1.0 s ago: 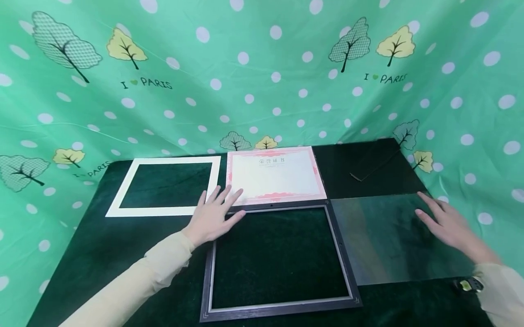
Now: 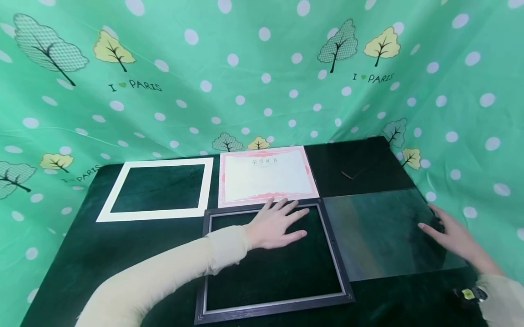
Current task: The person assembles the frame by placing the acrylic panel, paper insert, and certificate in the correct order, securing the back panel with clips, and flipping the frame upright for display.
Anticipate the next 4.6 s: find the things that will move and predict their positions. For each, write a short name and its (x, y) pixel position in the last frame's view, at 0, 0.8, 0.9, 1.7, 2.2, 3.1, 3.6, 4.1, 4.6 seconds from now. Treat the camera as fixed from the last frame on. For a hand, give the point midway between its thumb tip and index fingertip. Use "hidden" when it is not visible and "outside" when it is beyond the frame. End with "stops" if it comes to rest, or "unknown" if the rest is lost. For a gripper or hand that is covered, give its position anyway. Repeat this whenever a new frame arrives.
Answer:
clear acrylic panel: (388, 230) (387, 229) (389, 229) (390, 227) (393, 226) (390, 212) (377, 216) (353, 220) (326, 225)
left hand: (305, 223) (341, 236) (342, 237) (348, 231) (349, 222) (344, 204) (319, 205) (290, 209) (266, 214)
right hand: (425, 213) (431, 209) (434, 210) (461, 213) (464, 214) (470, 210) (440, 210) (408, 212) (382, 215)

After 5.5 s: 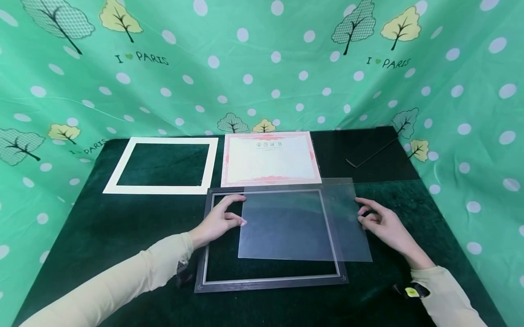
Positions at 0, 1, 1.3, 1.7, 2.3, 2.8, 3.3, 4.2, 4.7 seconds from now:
clear acrylic panel: (301, 218) (281, 226) (273, 227) (271, 231) (270, 233) (274, 232) stops
left hand: (240, 210) (217, 218) (209, 218) (206, 222) (200, 220) (204, 216) (209, 214) (197, 190) (174, 169)
right hand: (357, 209) (337, 216) (330, 220) (326, 220) (324, 221) (324, 220) (326, 218) (320, 207) (302, 199)

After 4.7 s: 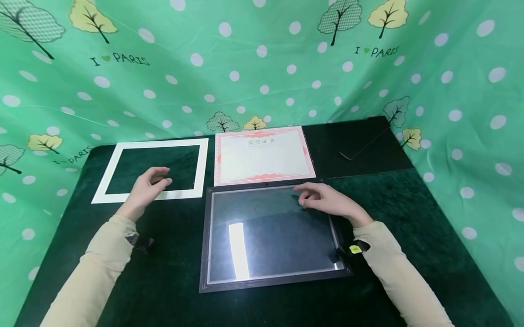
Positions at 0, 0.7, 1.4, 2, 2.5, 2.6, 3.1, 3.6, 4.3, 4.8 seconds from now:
white paper mat insert: (155, 169) (155, 169) (155, 169) (153, 169) (154, 170) (155, 171) (156, 174) (170, 172) (207, 174) (229, 179)
left hand: (163, 173) (109, 175) (101, 188) (100, 188) (101, 188) (102, 187) (104, 181) (112, 178) (148, 185) (168, 186)
right hand: (296, 196) (267, 200) (215, 194) (192, 172) (193, 171) (193, 171) (202, 173) (220, 171) (257, 168) (278, 173)

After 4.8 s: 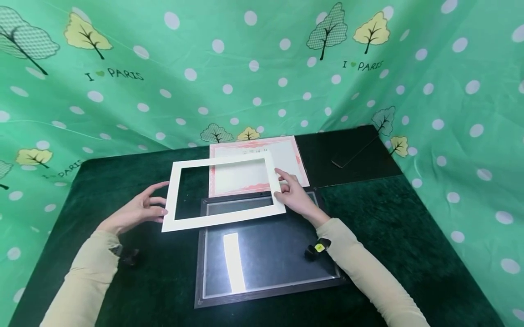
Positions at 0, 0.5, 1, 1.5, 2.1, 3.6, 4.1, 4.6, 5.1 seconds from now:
white paper mat insert: (224, 189) (246, 193) (258, 202) (263, 218) (267, 234) (265, 239) stops
left hand: (163, 197) (185, 201) (195, 207) (198, 219) (195, 227) (193, 227) (193, 209) (196, 198) (199, 186)
right hand: (272, 181) (291, 183) (305, 188) (314, 196) (315, 211) (314, 214) (313, 208) (312, 207) (303, 198)

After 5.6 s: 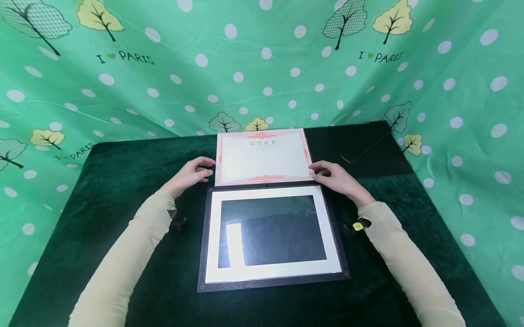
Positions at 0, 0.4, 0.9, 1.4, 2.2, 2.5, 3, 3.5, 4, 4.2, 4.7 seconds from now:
pink-bordered certificate: (264, 156) (264, 157) (263, 156) (258, 158) (258, 158) (259, 155) (264, 151) (266, 166) (269, 176) (271, 183) (274, 185)
left hand: (209, 167) (214, 160) (212, 160) (207, 162) (206, 159) (205, 155) (205, 152) (207, 165) (210, 179) (212, 186) (216, 186)
right hand: (309, 172) (305, 165) (304, 164) (303, 159) (302, 151) (304, 150) (312, 147) (315, 166) (322, 177) (322, 181) (326, 185)

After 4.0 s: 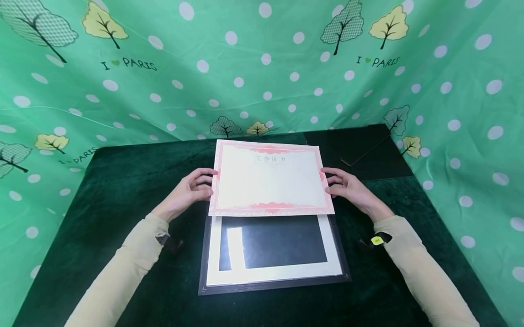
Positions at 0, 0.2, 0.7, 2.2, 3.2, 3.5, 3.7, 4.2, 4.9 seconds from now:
pink-bordered certificate: (269, 178) (271, 185) (274, 187) (284, 183) (279, 169) (287, 153) (290, 149) (299, 152) (282, 177)
left hand: (211, 182) (213, 188) (217, 189) (245, 183) (236, 177) (229, 168) (233, 167) (242, 168) (218, 168)
right hand: (322, 179) (322, 183) (326, 187) (247, 175) (286, 153) (305, 137) (315, 130) (342, 127) (341, 164)

